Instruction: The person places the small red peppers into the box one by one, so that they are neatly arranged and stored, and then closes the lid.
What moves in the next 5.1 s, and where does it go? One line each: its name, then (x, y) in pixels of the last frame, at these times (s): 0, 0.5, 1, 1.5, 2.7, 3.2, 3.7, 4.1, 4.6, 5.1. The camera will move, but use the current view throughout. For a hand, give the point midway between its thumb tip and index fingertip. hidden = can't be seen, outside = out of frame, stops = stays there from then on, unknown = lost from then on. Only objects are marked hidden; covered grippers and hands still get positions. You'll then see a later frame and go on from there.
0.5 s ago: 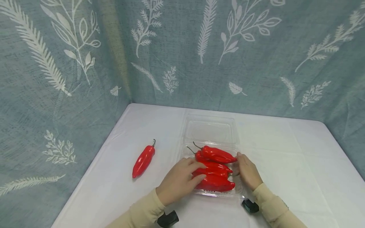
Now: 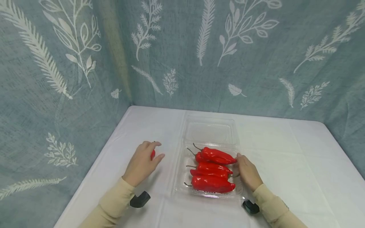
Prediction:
small red pepper: (152, 155) (145, 162) (145, 160) (149, 152) (215, 156) (214, 163) (213, 163) (209, 163) stops
left hand: (156, 149) (139, 155) (140, 157) (145, 150) (206, 156) (207, 161) (205, 161) (174, 131) (177, 130) (179, 128)
right hand: (226, 157) (227, 157) (226, 157) (225, 157) (228, 156) (227, 155) (227, 156) (236, 146) (227, 133) (227, 132)

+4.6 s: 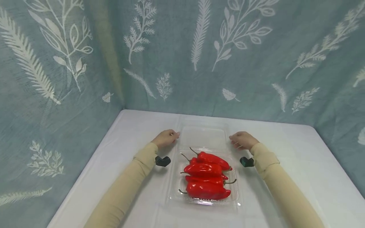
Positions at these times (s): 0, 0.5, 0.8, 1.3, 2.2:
clear plastic hinged box lid: (204, 136) (204, 135) (206, 127) (209, 131) (208, 164)
left hand: (171, 135) (173, 133) (173, 130) (170, 130) (159, 170)
right hand: (222, 138) (222, 137) (225, 132) (231, 135) (240, 176)

